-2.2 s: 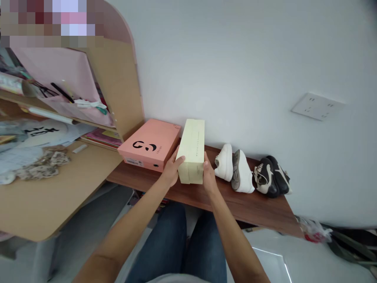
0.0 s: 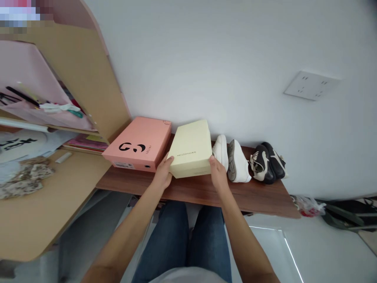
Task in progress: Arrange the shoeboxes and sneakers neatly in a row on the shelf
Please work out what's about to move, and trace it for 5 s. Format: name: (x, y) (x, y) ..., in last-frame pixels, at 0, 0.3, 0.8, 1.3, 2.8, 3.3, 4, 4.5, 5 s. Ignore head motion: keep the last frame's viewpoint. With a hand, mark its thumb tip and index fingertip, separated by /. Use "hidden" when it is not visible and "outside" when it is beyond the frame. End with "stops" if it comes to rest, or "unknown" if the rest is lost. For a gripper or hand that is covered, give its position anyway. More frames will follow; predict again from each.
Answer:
white sneaker: (239, 162) (239, 162) (239, 162) (239, 162) (243, 161) (238, 154) (233, 156) stops
left hand: (173, 157)/(173, 152) (172, 155)/(168, 148) (170, 158)/(165, 151) (169, 154)/(167, 148) (230, 165)/(224, 159) (228, 169)/(227, 163) (224, 169)/(224, 163) (233, 166)/(232, 158) (269, 183)/(261, 172)
right hand: (210, 160)/(207, 155) (205, 164)/(199, 162) (201, 166)/(198, 162) (200, 164)/(196, 160) (245, 175)/(248, 169) (237, 171)/(239, 164) (230, 172)/(233, 166) (238, 166)/(239, 162) (281, 171)/(282, 174)

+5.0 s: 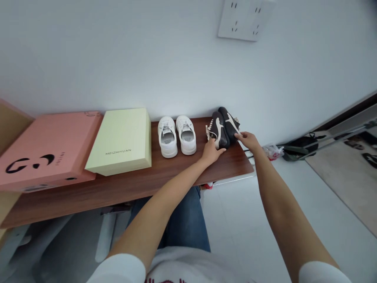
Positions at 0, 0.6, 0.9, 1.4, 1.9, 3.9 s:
pink shoebox: (50, 151) (50, 151) (50, 151) (50, 151) (50, 151) outside
black sneaker with cream laces: (217, 130) (211, 126) (209, 126) (210, 127) (209, 127) (209, 131)
black sneaker with cream laces: (230, 125) (227, 122) (227, 125) (226, 125) (224, 125) (223, 130)
left hand: (224, 150)/(217, 141) (222, 147)/(219, 138) (220, 146)/(219, 137) (219, 148)/(220, 138) (218, 148)/(220, 139) (15, 182)/outside
right hand: (235, 134)/(237, 137) (227, 139)/(230, 133) (227, 141)/(230, 134) (226, 142)/(228, 135) (224, 143)/(226, 137) (83, 219)/(91, 219)

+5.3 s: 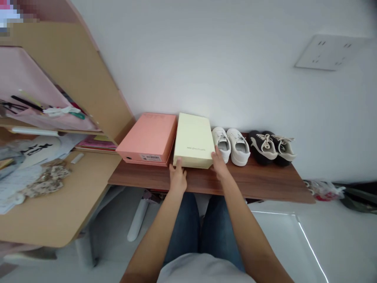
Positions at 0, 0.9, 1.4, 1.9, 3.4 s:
white sneaker: (221, 143) (221, 143) (221, 143) (229, 141) (229, 143)
white sneaker: (239, 147) (239, 147) (239, 143) (248, 146) (250, 154)
black sneaker with cream laces: (262, 147) (262, 147) (262, 147) (262, 147) (272, 144)
black sneaker with cream laces: (281, 149) (281, 149) (281, 149) (281, 149) (289, 146)
left hand: (181, 159)/(173, 157) (205, 164)/(215, 156) (209, 170)/(218, 164) (232, 148)/(231, 152) (292, 158)/(272, 145)
right hand: (213, 153)/(216, 146) (246, 175)/(244, 170) (235, 158)/(237, 145) (257, 154)/(255, 154) (296, 155)/(301, 158)

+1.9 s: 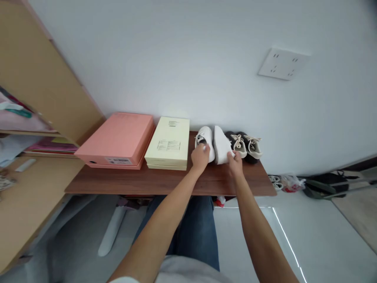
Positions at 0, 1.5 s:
white sneaker: (222, 145) (223, 154)
left hand: (206, 148)/(206, 152) (257, 156)/(242, 144)
right hand: (228, 153)/(227, 153) (263, 153)/(267, 155)

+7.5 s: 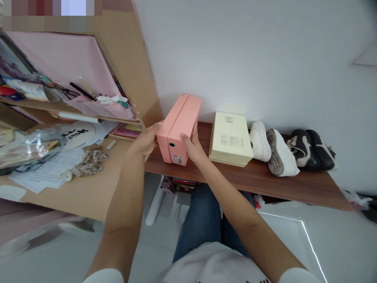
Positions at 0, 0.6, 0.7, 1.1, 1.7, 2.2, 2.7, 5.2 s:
pink shoebox: (179, 128) (188, 129) (190, 129) (186, 130) (176, 128) (175, 132) (176, 132) (180, 130)
left hand: (163, 125)/(168, 122) (170, 142)/(174, 145) unknown
right hand: (182, 133)/(195, 122) (199, 139)/(203, 125) (203, 140)/(206, 127) (204, 143)/(205, 132) (193, 146)/(195, 135) (193, 147)/(192, 139) unknown

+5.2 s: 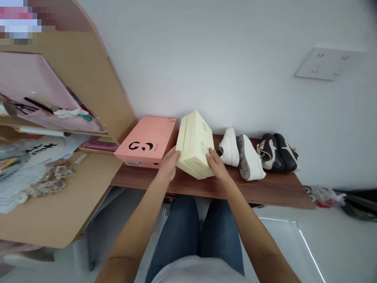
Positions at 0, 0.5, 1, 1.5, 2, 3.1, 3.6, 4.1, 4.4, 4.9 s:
pale yellow shoebox: (195, 145) (199, 146) (203, 146) (202, 146) (195, 146) (193, 144) stops
left hand: (181, 151)/(182, 146) (189, 150)/(187, 141) (186, 158)/(185, 156) (183, 158)/(183, 153) (179, 153)/(174, 146) (177, 150)/(176, 145) (203, 153)/(203, 143) (231, 166)/(230, 154) (233, 163)/(221, 153) (239, 158)/(229, 150)
right hand: (208, 154)/(210, 148) (207, 152)/(216, 140) (217, 153)/(222, 142) (224, 155)/(221, 147) (214, 157)/(209, 152) (207, 158)/(204, 153) (220, 159)/(219, 151) (267, 166)/(263, 160) (255, 174)/(260, 167) (254, 172)/(255, 164)

